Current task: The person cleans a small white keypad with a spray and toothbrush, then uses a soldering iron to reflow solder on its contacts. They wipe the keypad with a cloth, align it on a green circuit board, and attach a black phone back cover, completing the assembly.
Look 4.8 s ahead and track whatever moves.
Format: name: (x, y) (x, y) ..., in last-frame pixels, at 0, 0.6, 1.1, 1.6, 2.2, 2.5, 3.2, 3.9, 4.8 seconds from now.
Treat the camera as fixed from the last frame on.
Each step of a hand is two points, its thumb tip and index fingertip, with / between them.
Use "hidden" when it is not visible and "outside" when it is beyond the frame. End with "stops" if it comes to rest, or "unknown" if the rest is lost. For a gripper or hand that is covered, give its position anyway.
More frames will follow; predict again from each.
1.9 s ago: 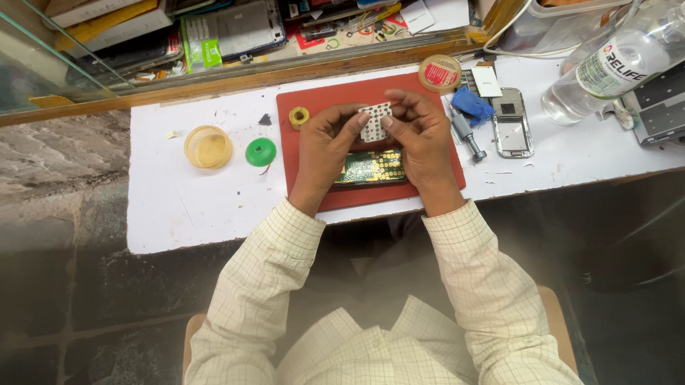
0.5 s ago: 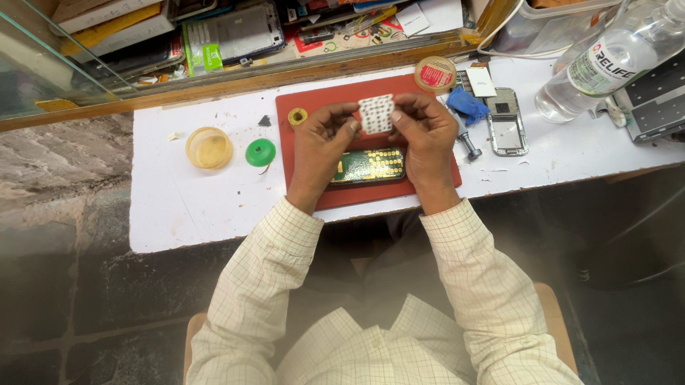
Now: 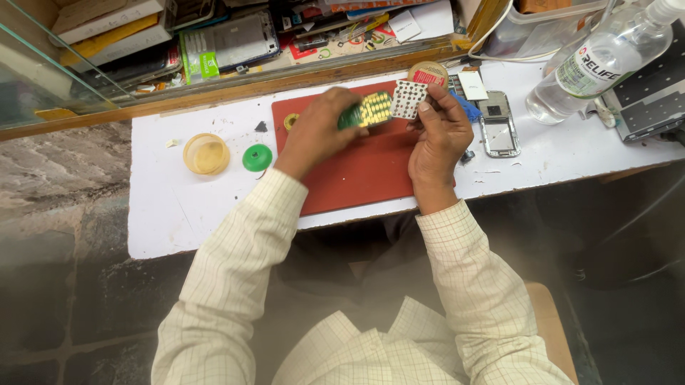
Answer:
small white keypad membrane: (409, 99) (362, 123) (367, 120) (356, 127) (367, 120) (364, 136) (365, 161) stops
clear RELIFE spray bottle: (591, 71) (591, 71) (591, 71) (591, 71) (591, 71) (591, 71) (591, 71) (591, 66) (438, 237)
left hand: (367, 134)/(361, 98) (345, 131)/(347, 114) (353, 136)/(352, 125) (342, 131)/(347, 116) (356, 141)/(364, 130) (355, 134)/(349, 115) (359, 156)/(362, 145) (363, 191)/(356, 176) (363, 195)/(355, 176)
right hand: (422, 104)/(432, 89) (379, 125)/(381, 108) (375, 130)/(379, 119) (373, 129)/(377, 120) (371, 132)/(362, 128) (370, 133)/(365, 120) (645, 22)/outside (668, 17)/(658, 8) (417, 184)/(414, 157)

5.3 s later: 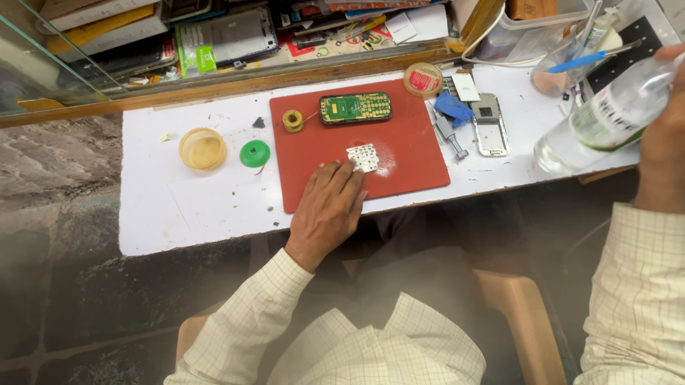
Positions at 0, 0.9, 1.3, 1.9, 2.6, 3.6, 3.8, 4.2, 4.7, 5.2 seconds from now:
clear RELIFE spray bottle: (442, 242) (447, 254) (491, 209) (612, 90) (568, 81) stops
purple and white toothbrush: (582, 107) (582, 107) (582, 107) hidden hidden (612, 113) (675, 106) (445, 335) (421, 191) (386, 182)

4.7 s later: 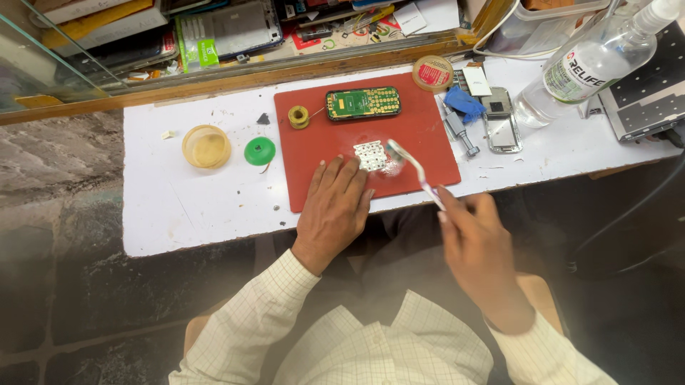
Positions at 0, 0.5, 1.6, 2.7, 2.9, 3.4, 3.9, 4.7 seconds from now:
purple and white toothbrush: (428, 187) (392, 178) (388, 187) (442, 193) (414, 192) (401, 204) (407, 193) (607, 137)
right hand: (439, 224)/(434, 196) (409, 205)/(400, 178) (407, 215)/(397, 183) (445, 227)/(436, 196) (434, 218)/(423, 190) (417, 238)/(406, 210) (423, 224)/(414, 196) (599, 148)/(604, 138)

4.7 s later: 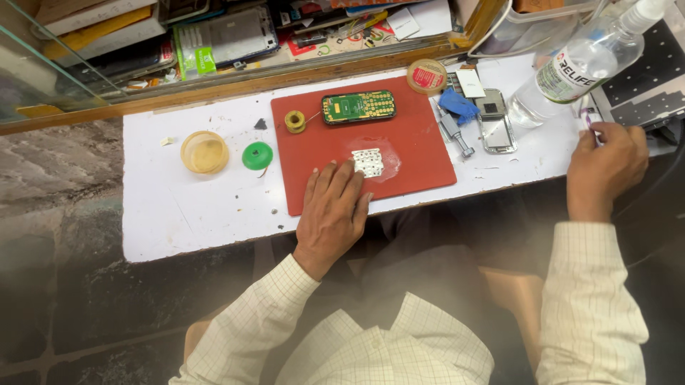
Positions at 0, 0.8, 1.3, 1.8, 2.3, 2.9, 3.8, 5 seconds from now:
grey precision screwdriver: (452, 128) (445, 126) (434, 146) (447, 144) (409, 150) (393, 147) stops
right hand: (588, 146)/(593, 137) (444, 139)/(454, 123) (439, 145)/(439, 118) (429, 153)/(444, 130) (391, 160)/(391, 142) (372, 157)/(372, 143) stops

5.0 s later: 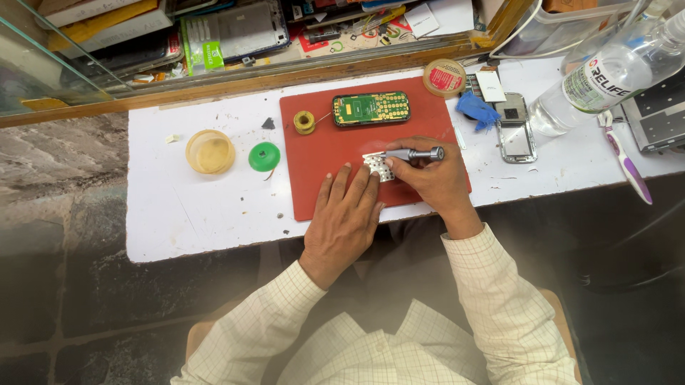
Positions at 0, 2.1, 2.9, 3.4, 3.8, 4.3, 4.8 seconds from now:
grey precision screwdriver: (410, 154) (417, 152) (424, 152) stops
right hand: (387, 161)/(388, 147) (393, 159)/(395, 146) (401, 157)/(402, 145) (401, 157)/(403, 145) stops

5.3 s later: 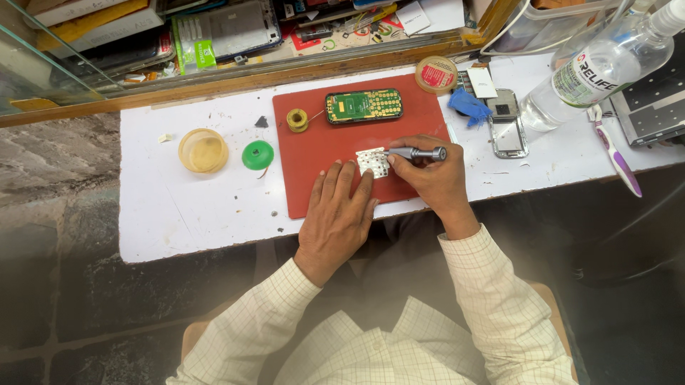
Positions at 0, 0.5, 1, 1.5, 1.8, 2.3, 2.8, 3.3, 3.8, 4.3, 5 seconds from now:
grey precision screwdriver: (413, 154) (414, 154) (412, 154) (414, 155) (414, 155) (406, 155) (404, 156) (409, 155) (421, 153) (420, 153) (402, 162)
right hand: (392, 158)/(393, 146) (392, 159)/(393, 147) (391, 159)/(393, 147) (392, 159)/(393, 147) (392, 159)/(393, 147) (384, 160)/(386, 147) (382, 162)/(384, 148) (388, 160)/(390, 147) (400, 158)/(402, 145) (400, 157)/(402, 145) (379, 168)/(382, 152)

